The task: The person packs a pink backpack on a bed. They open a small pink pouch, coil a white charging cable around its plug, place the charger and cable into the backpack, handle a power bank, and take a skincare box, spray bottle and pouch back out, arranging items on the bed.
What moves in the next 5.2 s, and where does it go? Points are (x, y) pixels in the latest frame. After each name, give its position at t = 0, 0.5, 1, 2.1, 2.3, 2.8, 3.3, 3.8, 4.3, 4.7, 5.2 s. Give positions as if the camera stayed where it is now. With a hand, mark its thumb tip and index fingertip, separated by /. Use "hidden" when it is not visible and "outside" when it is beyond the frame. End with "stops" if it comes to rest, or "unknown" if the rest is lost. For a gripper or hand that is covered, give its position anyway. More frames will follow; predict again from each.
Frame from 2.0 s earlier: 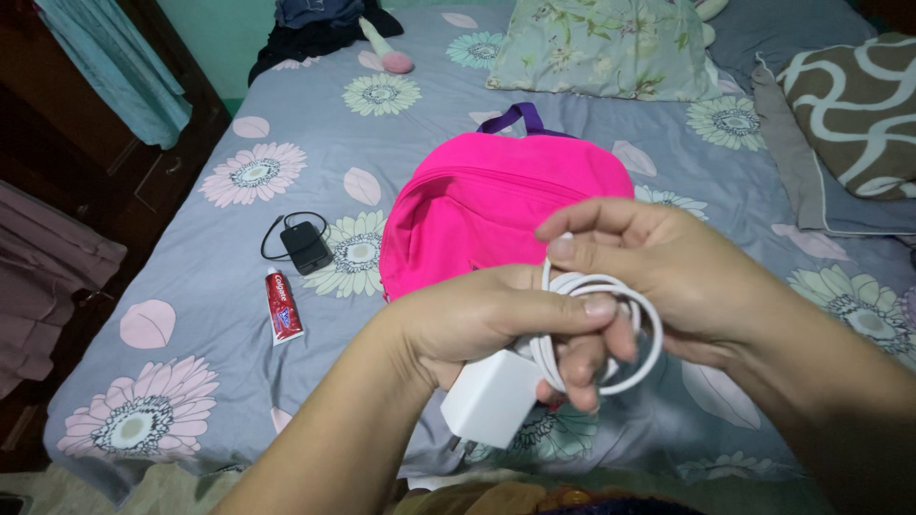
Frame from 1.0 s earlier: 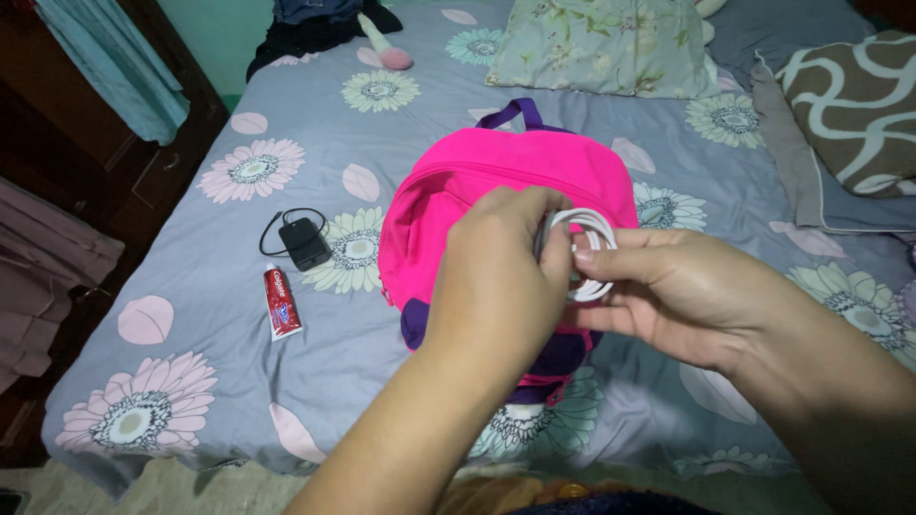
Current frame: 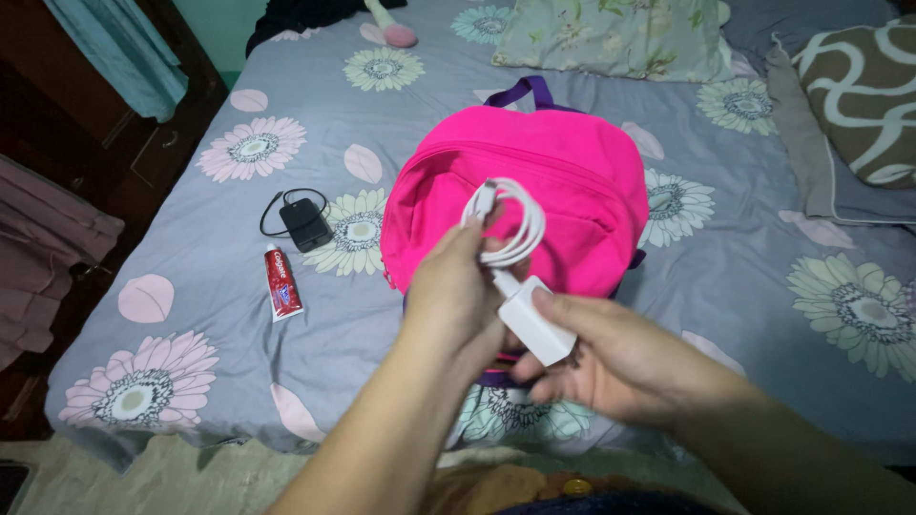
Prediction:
pink and purple backpack: (515, 229) (515, 229) (521, 231) (531, 224) (531, 232) (520, 236) (526, 232) (532, 245) stops
white charger with cable: (518, 279) (479, 372) (563, 311) (472, 343) (472, 353) (481, 365) stops
red Colgate toothpaste tube: (282, 282) (282, 282) (282, 282) (282, 282) (282, 282) (282, 282) (282, 282) (286, 283) (302, 299) (355, 270) (435, 223)
left hand: (473, 216)/(500, 211) (455, 347)/(455, 348) (456, 291)/(469, 300) (458, 364)/(459, 368) (455, 367)/(458, 370) (420, 377)/(442, 335) (412, 364)/(419, 336) (329, 329)/(322, 322) (339, 318)/(339, 318) (385, 308)/(395, 303) (448, 262)/(447, 264)
right hand: (551, 292)/(515, 323) (489, 370)/(482, 364) (577, 330)/(597, 298) (480, 374)/(488, 368) (475, 378)/(469, 354) (533, 393)/(526, 367) (493, 338)/(482, 331) (406, 309)/(409, 301) (398, 319)/(412, 314) (436, 280)/(464, 260) (532, 188)/(520, 187)

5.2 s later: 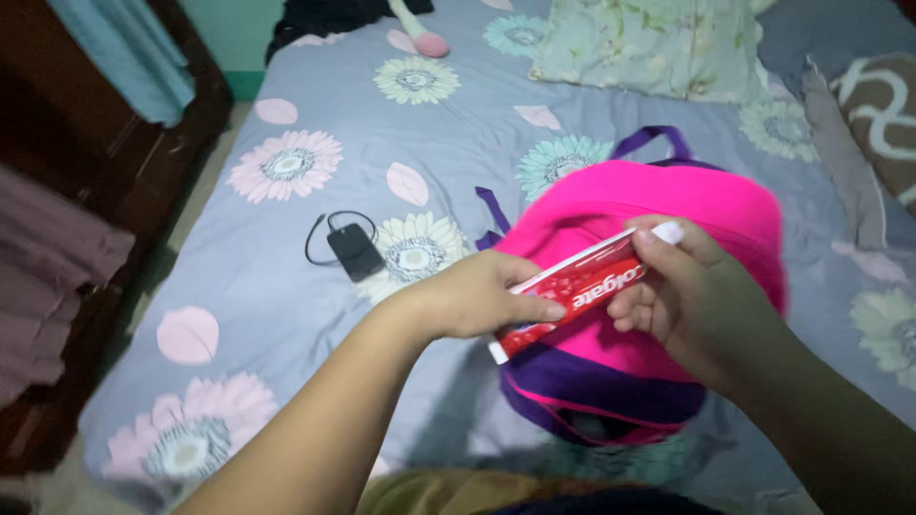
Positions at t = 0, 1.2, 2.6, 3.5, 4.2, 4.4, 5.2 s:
pink and purple backpack: (637, 293) (617, 265) (606, 271) (607, 272) (604, 272) (603, 271) (625, 273)
red Colgate toothpaste tube: (580, 292) (618, 393) (676, 371) (700, 396) (646, 398) (633, 394) (593, 370)
left hand: (557, 318)/(548, 316) (565, 293)/(575, 284) (559, 392)/(568, 360) (548, 411)/(571, 385) (548, 396)/(561, 382) (532, 382)/(550, 360) (562, 371)/(572, 326)
right hand: (649, 241)/(629, 236) (619, 390)/(616, 376) (690, 354)/(660, 320) (703, 379)/(660, 354) (623, 387)/(596, 375) (643, 398)/(616, 384) (578, 373)/(576, 357)

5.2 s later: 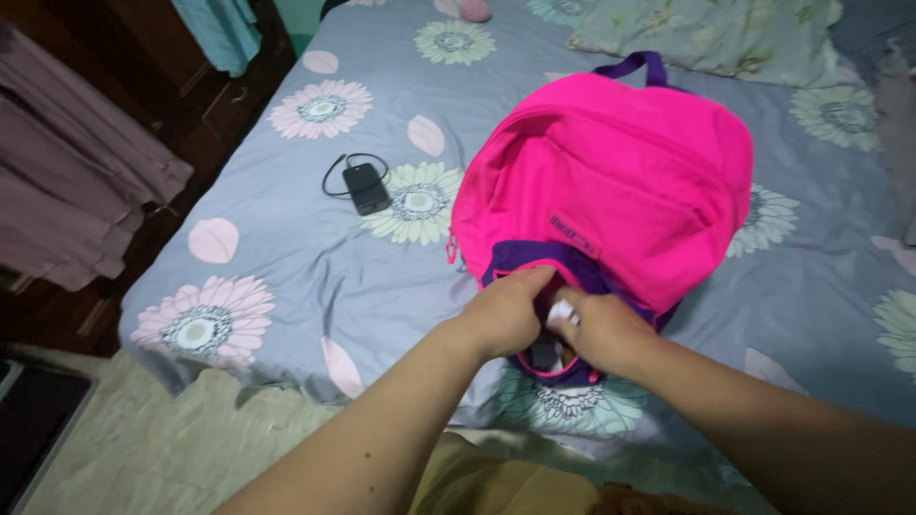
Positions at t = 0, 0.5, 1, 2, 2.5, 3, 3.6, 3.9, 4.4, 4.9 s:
red Colgate toothpaste tube: (560, 312) (535, 346) hidden hidden hidden hidden hidden hidden hidden hidden
gray power bank with black cable: (366, 187) (366, 187) (358, 175) (377, 174) (583, 297) (706, 362) (690, 427) (652, 406) (665, 428) (571, 382)
left hand: (536, 316)/(554, 275) (490, 328)/(515, 310) (409, 230)/(402, 197) (418, 201)/(462, 233) (618, 291)/(601, 260) (623, 334)/(599, 360) (741, 381)/(636, 307) (650, 318)/(597, 328) (689, 327)/(620, 311) (575, 257)/(594, 286)
right hand: (556, 325)/(559, 312) (530, 352)/(538, 318) (451, 306)/(463, 307) (508, 233)/(502, 237) (644, 183)/(616, 213) (746, 223)/(716, 242) (707, 233)/(676, 272) (702, 233)/(674, 270) (690, 227)/(664, 274) (697, 322)/(689, 327)

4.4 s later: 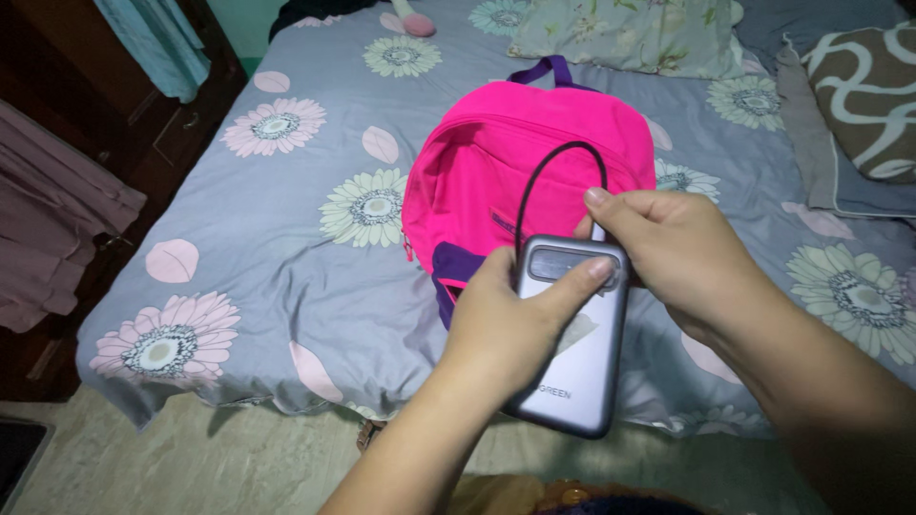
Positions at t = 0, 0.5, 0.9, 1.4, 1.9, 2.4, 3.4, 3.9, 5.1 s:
gray power bank with black cable: (568, 336) (486, 303) (499, 350) (555, 347) (534, 363) (511, 305) (556, 331) (561, 323) (583, 326)
left hand: (601, 270)/(554, 272) (496, 216)/(522, 246) (546, 301)/(507, 275) (590, 290)/(552, 277) (528, 271)/(590, 269) (557, 272)/(492, 182) (594, 362)/(568, 244) (602, 315)/(561, 223) (626, 314)/(581, 238)
right hand: (604, 192)/(589, 236) (621, 275)/(618, 282) (651, 186)/(639, 172) (605, 199)/(586, 193) (634, 167)/(614, 170) (647, 337)/(618, 334) (565, 190)/(561, 186) (618, 138)/(573, 157) (579, 215)/(548, 258)

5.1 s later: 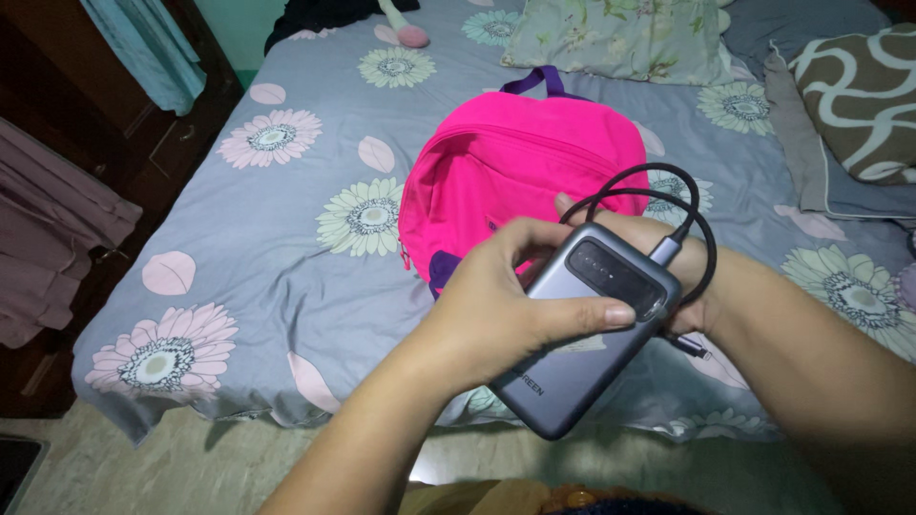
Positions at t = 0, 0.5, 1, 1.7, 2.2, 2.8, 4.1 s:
pink and purple backpack: (518, 212) (518, 212) (518, 212) (518, 212) (518, 212) (519, 214) (546, 231)
gray power bank with black cable: (580, 332) (569, 351) (529, 324) (514, 349) (482, 433) (545, 330) (504, 338)
left hand: (622, 320)/(576, 245) (608, 345)/(591, 265) (566, 299)/(560, 270) (548, 330)/(539, 312) (508, 464)/(510, 401) (512, 322)/(514, 295) (457, 354)/(466, 353)
right hand: (574, 222)/(544, 264) (607, 233)/(589, 248) (671, 178)/(644, 179) (602, 211)/(575, 207) (518, 335)/(505, 336) (547, 366)/(561, 343) (536, 333)/(523, 324)

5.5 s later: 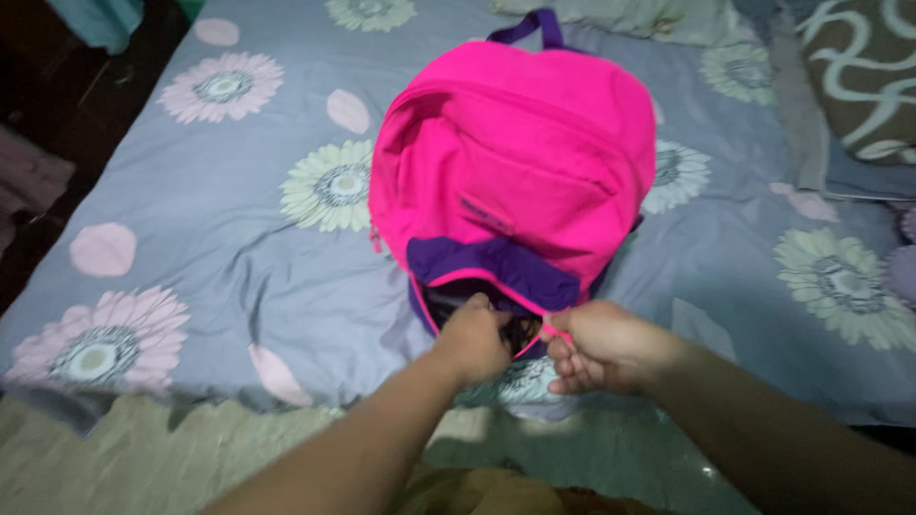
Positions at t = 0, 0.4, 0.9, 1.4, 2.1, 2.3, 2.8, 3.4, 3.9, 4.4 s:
pink and purple backpack: (511, 193) (509, 195) (508, 193) (522, 200) (518, 216) (518, 216) (516, 223) (539, 111) (505, 177) (512, 180)
left hand: (503, 342)/(510, 323) (551, 329)/(558, 334) (507, 333)/(525, 319) (374, 292)/(358, 260) (461, 283)/(459, 267) (461, 254)/(461, 240) (413, 203)/(380, 166) (431, 45)/(442, 45) (429, 215)/(423, 194) (425, 191)/(428, 186)
right hand: (549, 319)/(554, 342) (563, 314)/(575, 354) (547, 300)/(557, 316) (588, 308)/(594, 329) (584, 323)/(580, 336) (604, 304)/(598, 318) (575, 189)/(579, 161) outside (555, 112)/(563, 93) (571, 88)/(574, 73)

